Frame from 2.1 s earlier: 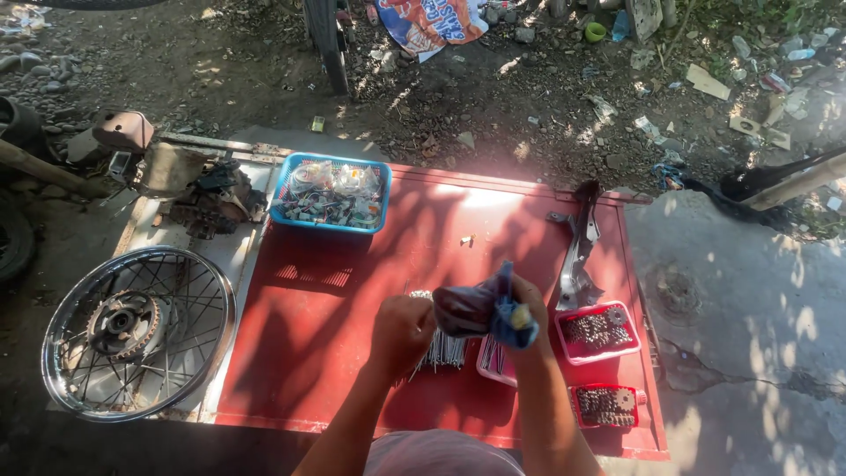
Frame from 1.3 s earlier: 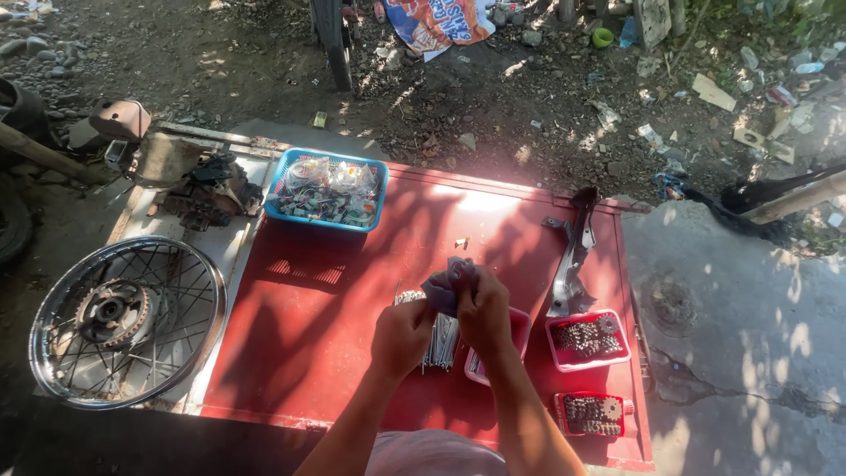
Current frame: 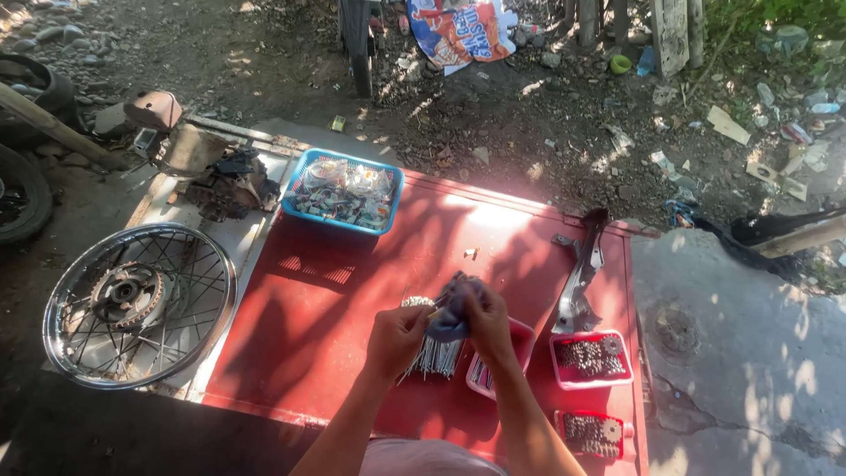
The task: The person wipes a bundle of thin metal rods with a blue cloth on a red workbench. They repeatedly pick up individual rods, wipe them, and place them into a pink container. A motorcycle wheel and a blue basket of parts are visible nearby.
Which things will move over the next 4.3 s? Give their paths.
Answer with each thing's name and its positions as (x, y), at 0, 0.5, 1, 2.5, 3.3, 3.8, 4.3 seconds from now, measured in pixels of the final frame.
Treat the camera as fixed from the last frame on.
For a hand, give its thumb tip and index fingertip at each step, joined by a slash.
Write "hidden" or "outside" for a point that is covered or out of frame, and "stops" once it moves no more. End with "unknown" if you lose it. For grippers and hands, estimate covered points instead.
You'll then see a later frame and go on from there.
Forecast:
blue cloth: (452, 308) (441, 334) (413, 333) (481, 323) (439, 329) (443, 324) (429, 328)
thin metal spoke: (439, 303) (420, 298) (412, 301) (438, 367) (414, 333) (395, 371) (396, 264)
left hand: (426, 312)/(438, 311) (412, 293)/(394, 292) (390, 284)/(407, 303) (460, 338)/(435, 381) (392, 284)/(413, 329) (397, 283)/(400, 344) (369, 262)/(420, 284)
right hand: (456, 283)/(455, 302) (447, 300)/(437, 328) (419, 303)/(418, 328) (483, 297)/(480, 326) (440, 295)/(441, 321) (442, 296)/(446, 316) (432, 300)/(434, 319)

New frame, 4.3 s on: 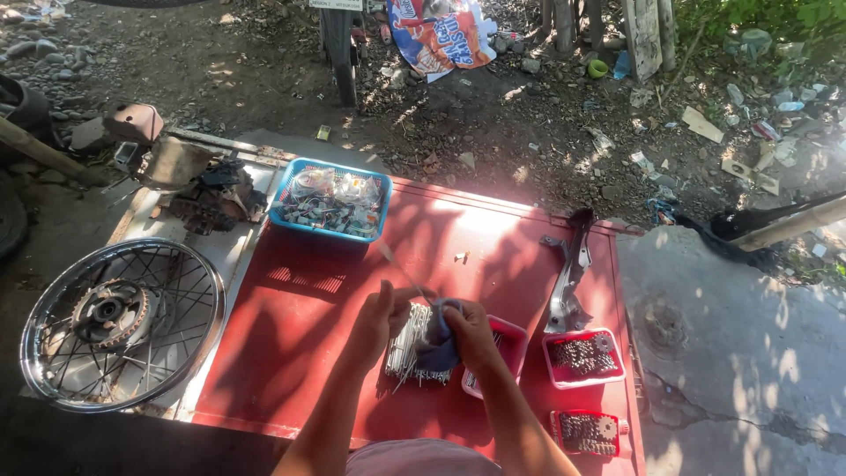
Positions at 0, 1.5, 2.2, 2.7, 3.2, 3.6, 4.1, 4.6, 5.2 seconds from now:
blue cloth: (440, 337) (437, 340) (448, 324) (450, 319) (446, 330) (454, 323) (465, 294) (458, 288) (454, 291)
thin metal spoke: (406, 274) hidden hidden (411, 295) (399, 250) (426, 278) (437, 304) (444, 297) (447, 294)
left hand: (380, 273)/(430, 293) (401, 282)/(418, 303) (399, 273)/(413, 338) (346, 276)/(430, 290) (371, 281)/(419, 322) (401, 290)/(414, 284) (419, 301)/(431, 301) (434, 300)/(441, 323) (438, 300)/(447, 319)
right hand: (442, 309)/(445, 328) (428, 310)/(438, 331) (449, 290)/(453, 310) (447, 290)/(452, 307) (442, 304)/(447, 319) (449, 295)/(454, 313) (485, 267)/(477, 281) (467, 266)/(457, 266) (474, 266)/(465, 261)

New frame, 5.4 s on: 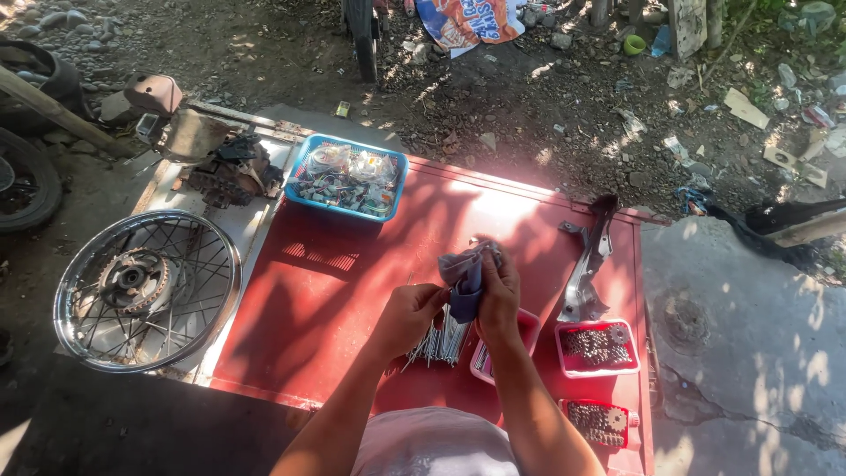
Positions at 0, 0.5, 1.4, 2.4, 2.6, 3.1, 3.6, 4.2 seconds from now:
blue cloth: (465, 279) (460, 289) (458, 286) (464, 285) (464, 288) (464, 286) (465, 277) (494, 264)
thin metal spoke: (455, 284) (464, 270) (482, 251) (501, 240) (505, 238) (501, 235) (493, 240) (478, 287)
left hand: (446, 291)/(451, 313) (441, 291)/(438, 324) (450, 291)/(448, 320) (450, 303)/(454, 318) (459, 303)/(454, 318) (453, 293)/(458, 319) (448, 292)/(449, 320) (459, 300)/(456, 331)
right hand: (486, 251)/(479, 238) (477, 250)/(464, 251) (477, 257)/(464, 263) (486, 258)/(465, 268) (483, 266)/(463, 274) (471, 268)/(464, 271) (486, 255)/(473, 277) (519, 240)/(506, 263)

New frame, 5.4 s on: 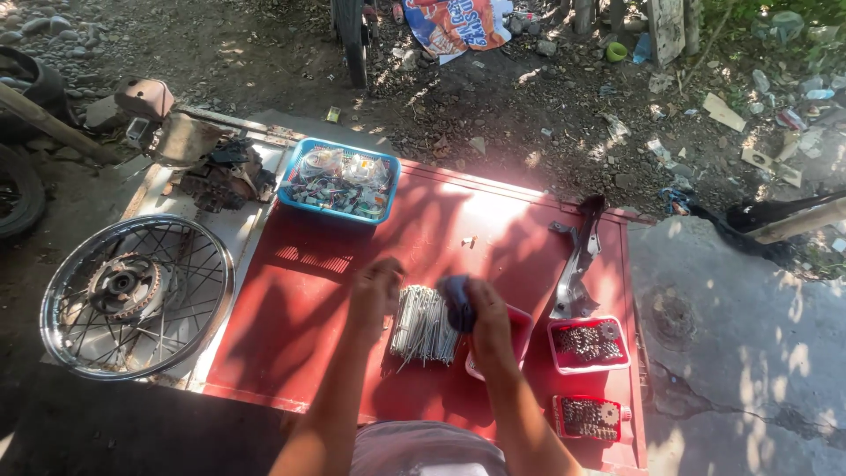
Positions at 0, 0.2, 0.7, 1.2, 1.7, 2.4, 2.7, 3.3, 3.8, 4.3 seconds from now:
blue cloth: (456, 301) (452, 300) (505, 293) (525, 307) (534, 314) (455, 314) (410, 328) (453, 332) (471, 371) (498, 373)
thin metal spoke: (423, 278) (440, 287) (483, 309) (539, 298) (550, 304) (475, 298) (453, 303) (419, 284) (491, 296) (512, 314)
left hand: (391, 262)/(400, 276) (451, 312)/(458, 329) (461, 313)/(457, 341) (486, 321)/(489, 349) (512, 325)/(511, 356) (420, 317)/(426, 339) (388, 322)/(399, 333) (381, 306)/(396, 324) (461, 330)/(468, 338) (494, 331)/(499, 332)
right hand: (473, 279)/(461, 284) (467, 278)/(459, 278) (532, 276)/(517, 279) (550, 284)/(535, 296) (554, 288)/(541, 300) (477, 294)/(464, 305) (432, 305)/(421, 313) (467, 319)/(468, 300) (484, 324)/(470, 328) (497, 337)/(495, 342)

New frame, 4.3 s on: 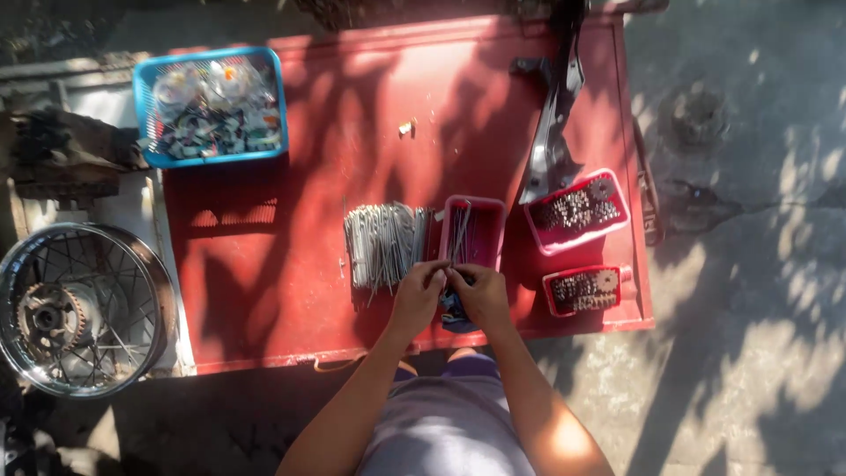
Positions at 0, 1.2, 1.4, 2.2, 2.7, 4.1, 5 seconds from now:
blue cloth: (455, 312) (444, 281) (428, 281) (407, 302) (426, 243) (329, 296) (371, 310)
thin metal spoke: hidden hidden hidden hidden (394, 261) hidden (321, 288)
left hand: (439, 271)/(449, 264) (402, 260)/(409, 256) (393, 269)/(390, 259) (392, 266)/(396, 265) (386, 276)/(397, 274) (318, 302)/(338, 343) (332, 284)/(296, 291)
right hand: (447, 271)/(447, 273) (435, 252)/(435, 257) (419, 255)/(417, 253) (393, 281)/(397, 281) (444, 216)/(434, 221) (332, 293)/(340, 310) (373, 277)/(352, 289)

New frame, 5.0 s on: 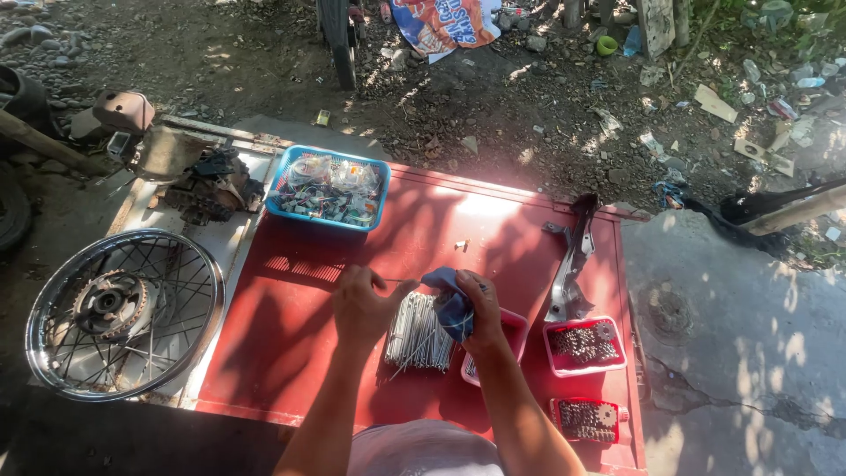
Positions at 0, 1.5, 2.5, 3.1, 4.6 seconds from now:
thin metal spoke: (412, 282) (402, 224) (429, 302) (413, 279) (426, 338)
left hand: (419, 284)/(380, 292) (416, 281)/(412, 335) (420, 277)/(435, 320) (413, 281)/(408, 324) (416, 280)/(408, 328)
right hand: (463, 273)/(441, 283) (439, 278)/(437, 307) (458, 265)/(450, 293) (449, 276)/(444, 303) (452, 275)/(451, 304)

